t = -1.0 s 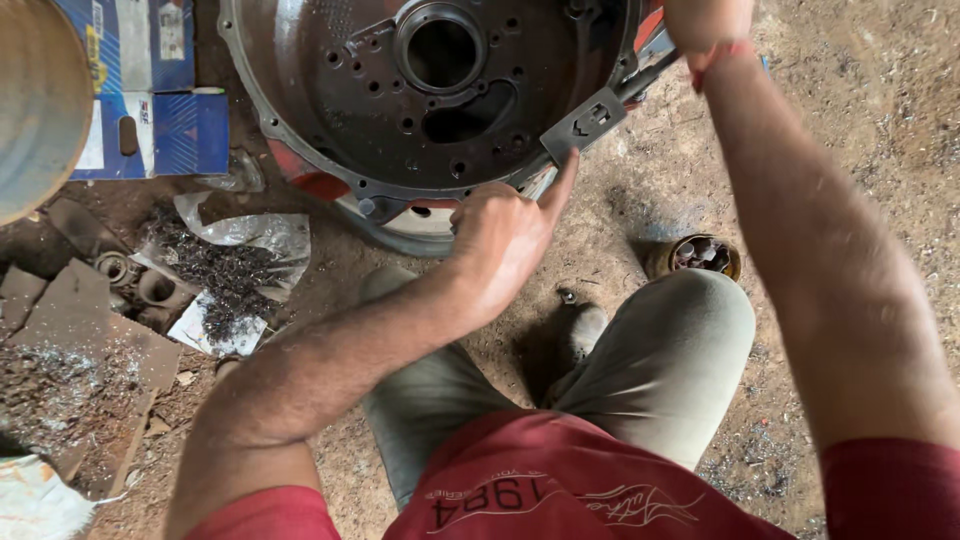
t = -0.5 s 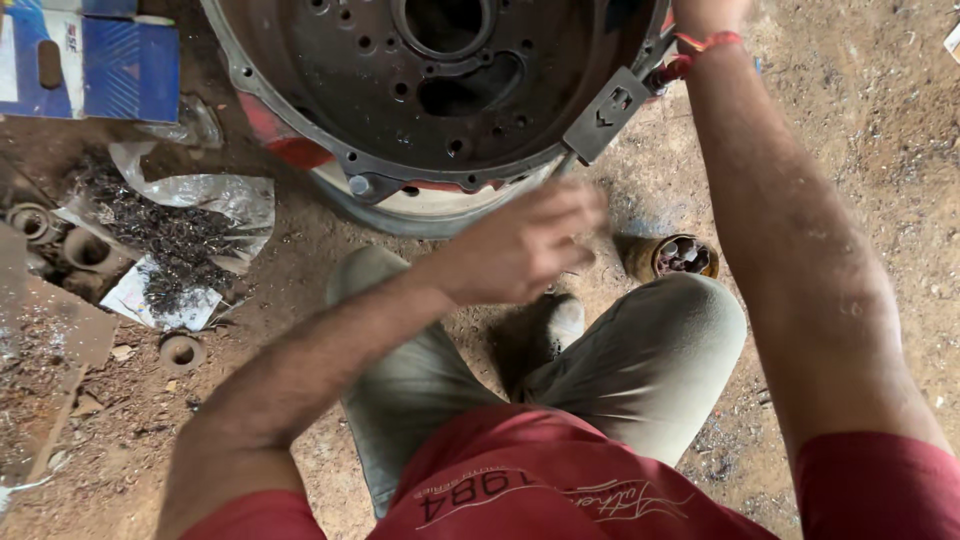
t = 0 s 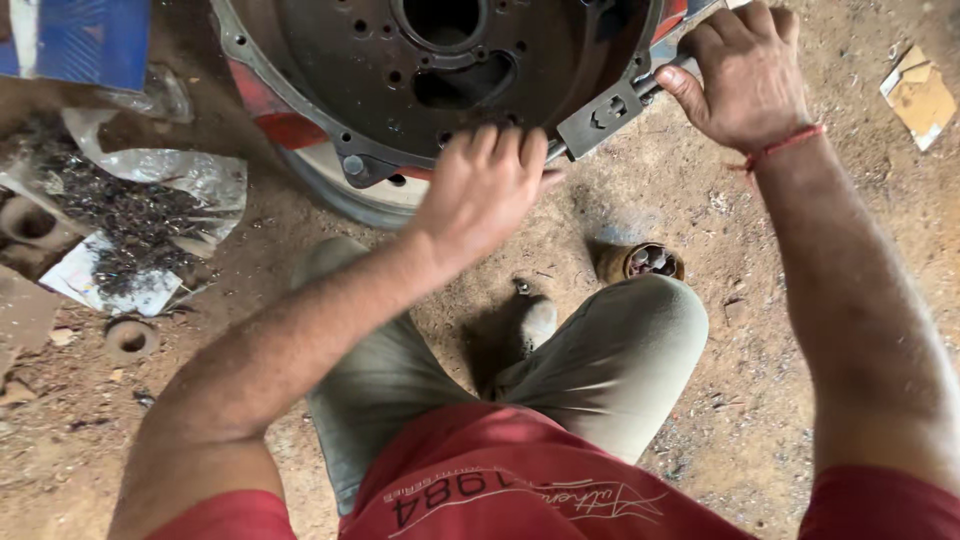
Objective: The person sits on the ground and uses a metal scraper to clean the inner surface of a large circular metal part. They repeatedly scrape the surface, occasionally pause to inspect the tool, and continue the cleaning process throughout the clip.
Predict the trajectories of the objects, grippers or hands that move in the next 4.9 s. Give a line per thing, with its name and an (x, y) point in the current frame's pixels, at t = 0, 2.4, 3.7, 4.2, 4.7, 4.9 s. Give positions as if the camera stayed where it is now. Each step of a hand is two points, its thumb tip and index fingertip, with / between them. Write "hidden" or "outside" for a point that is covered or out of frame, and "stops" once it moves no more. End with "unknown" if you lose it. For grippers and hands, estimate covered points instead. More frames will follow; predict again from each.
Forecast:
metal tap wrench with two long handles: (600, 118) (592, 133) hidden (563, 100) (567, 115) (569, 121)
left hand: (540, 172)/(520, 140) (614, 36)/(563, 31) (658, 179)/(655, 171) (499, 192)/(505, 185) (652, 66)/(697, 63) (598, 7)/outside
right hand: (670, 82)/(701, 62) (588, 228)/(593, 245) outside (377, 17)/(391, 23) (401, 163)/(402, 149) (521, 307)/(511, 286)

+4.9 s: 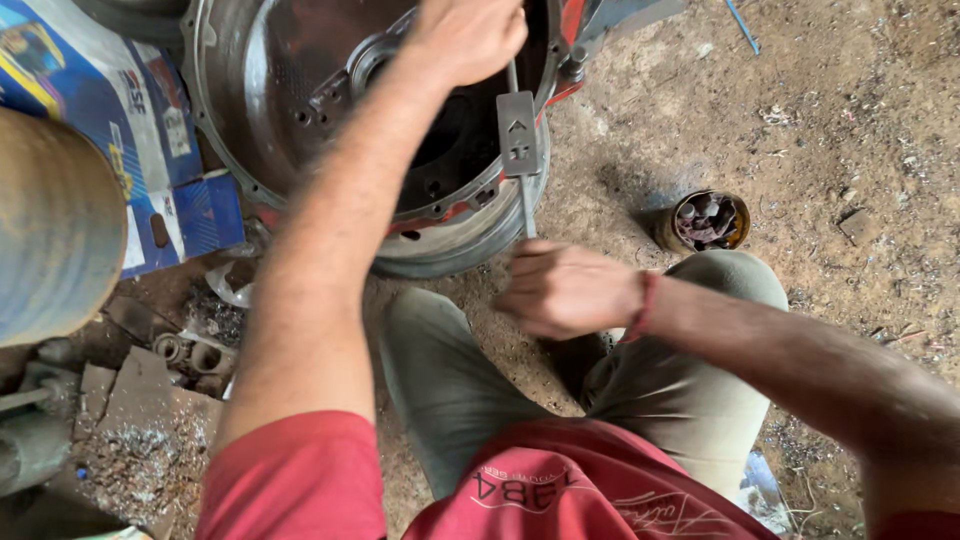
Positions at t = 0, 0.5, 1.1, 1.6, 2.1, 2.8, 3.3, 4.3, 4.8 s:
metal tap wrench with two long handles: (518, 133) (509, 129) (501, 130) (494, 131) (497, 143) (504, 118) (486, 133) (531, 128) (520, 112)
left hand: (516, 18)/(506, 12) (406, 160)/(369, 157) (624, 205)/(643, 214) (498, 375)/(505, 378) (503, 79)/(491, 70) (436, 194)/(423, 200) (601, 112)/(612, 92) unknown
right hand: (523, 323)/(507, 306) (615, 106)/(645, 73) (389, 51)/(397, 49) (353, 252)/(347, 234) (464, 322)/(452, 303) (587, 5)/outside (348, 163)/(343, 141) (649, 199)/(640, 173) (461, 34)/(473, 28)

